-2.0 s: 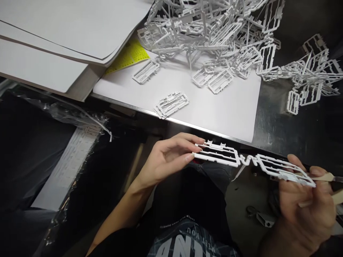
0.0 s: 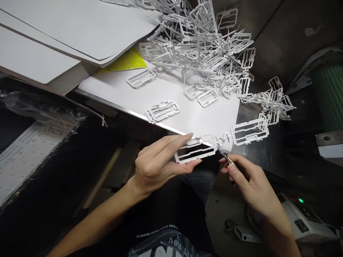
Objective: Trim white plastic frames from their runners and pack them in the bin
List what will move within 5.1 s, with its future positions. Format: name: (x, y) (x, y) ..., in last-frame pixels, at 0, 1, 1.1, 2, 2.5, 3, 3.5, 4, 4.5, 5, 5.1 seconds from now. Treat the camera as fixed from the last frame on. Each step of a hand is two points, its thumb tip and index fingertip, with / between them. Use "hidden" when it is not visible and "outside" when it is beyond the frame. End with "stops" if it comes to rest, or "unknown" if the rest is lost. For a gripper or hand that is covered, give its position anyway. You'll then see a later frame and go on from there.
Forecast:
white plastic frame: (196, 150) (197, 152) (197, 152) (198, 145) (168, 112) (159, 104) stops
white plastic frame: (250, 131) (251, 135) (250, 134) (235, 130) (222, 119) (220, 114) (210, 147) (201, 138) (201, 139) (204, 141) (204, 141)
small cutters with beige handles: (227, 158) (226, 159) (226, 159) (222, 149) (239, 141) (218, 117) (262, 150) (237, 157) (235, 155) (232, 148) (232, 148)
curved white plastic runner: (223, 139) (224, 142) (224, 142) (221, 135) (208, 117) (222, 128) (238, 140) (228, 131) (229, 133) (232, 135) (232, 135)
left hand: (197, 158)/(196, 137) (199, 160)/(199, 139) (199, 160)/(198, 138) (200, 154)/(200, 135) (171, 121)/(166, 105) (172, 129)/(175, 115) (207, 162)/(208, 136) (195, 146)/(197, 128) (196, 147)/(199, 129) stops
right hand: (226, 164)/(220, 163) (224, 162)/(219, 167) (224, 161)/(220, 168) (222, 152)/(221, 162) (223, 140)/(230, 143) (213, 123)/(216, 122) (237, 146)/(245, 150) (228, 156)/(227, 154) (227, 155)/(224, 154) (229, 153)/(227, 159) (229, 152)/(227, 160)

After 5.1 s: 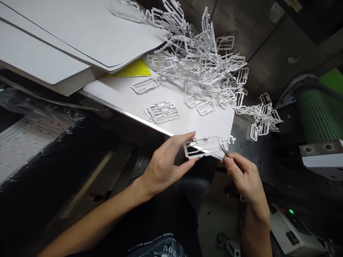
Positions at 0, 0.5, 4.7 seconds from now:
small cutters with beige handles: (227, 155) (243, 146) hidden
curved white plastic runner: (228, 142) (205, 123) hidden
left hand: (194, 155)/(197, 134) (194, 153)/(192, 132) outside
right hand: (224, 158)/(222, 166) (236, 147)/(237, 146) unknown

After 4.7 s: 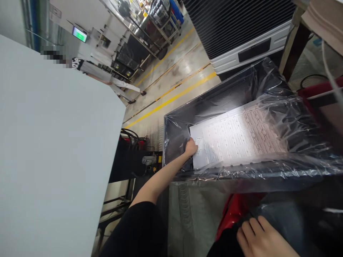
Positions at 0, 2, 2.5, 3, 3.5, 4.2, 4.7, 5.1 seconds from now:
left hand: (198, 145)/(195, 141) (200, 128)/(195, 127) (201, 128)/(198, 127) (200, 143)/(196, 140) (197, 142)/(194, 142) (196, 137)/(193, 138) (198, 137)/(195, 135) (197, 141)/(195, 138)

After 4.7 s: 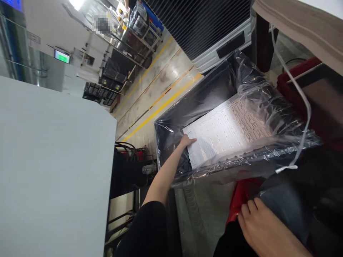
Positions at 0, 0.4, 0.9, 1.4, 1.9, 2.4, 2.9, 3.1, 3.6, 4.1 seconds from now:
right hand: (243, 225)/(244, 219) (249, 223)/(243, 216) (250, 225)/(243, 218) (247, 224)/(243, 218) (247, 224)/(243, 218) (250, 224)/(244, 218) (244, 225)/(244, 220) (245, 220)/(246, 220) stops

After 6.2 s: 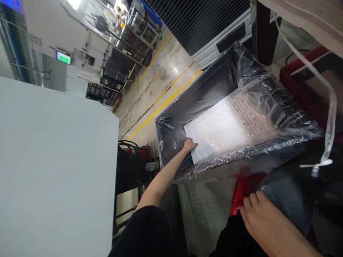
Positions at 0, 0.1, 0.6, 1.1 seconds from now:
left hand: (197, 141)/(194, 141) (197, 141)/(194, 140) (198, 152)/(196, 149) (199, 150)/(196, 149)
right hand: (247, 213)/(246, 213) (249, 212)/(247, 212) (257, 218)/(251, 215) (263, 217)/(255, 211)

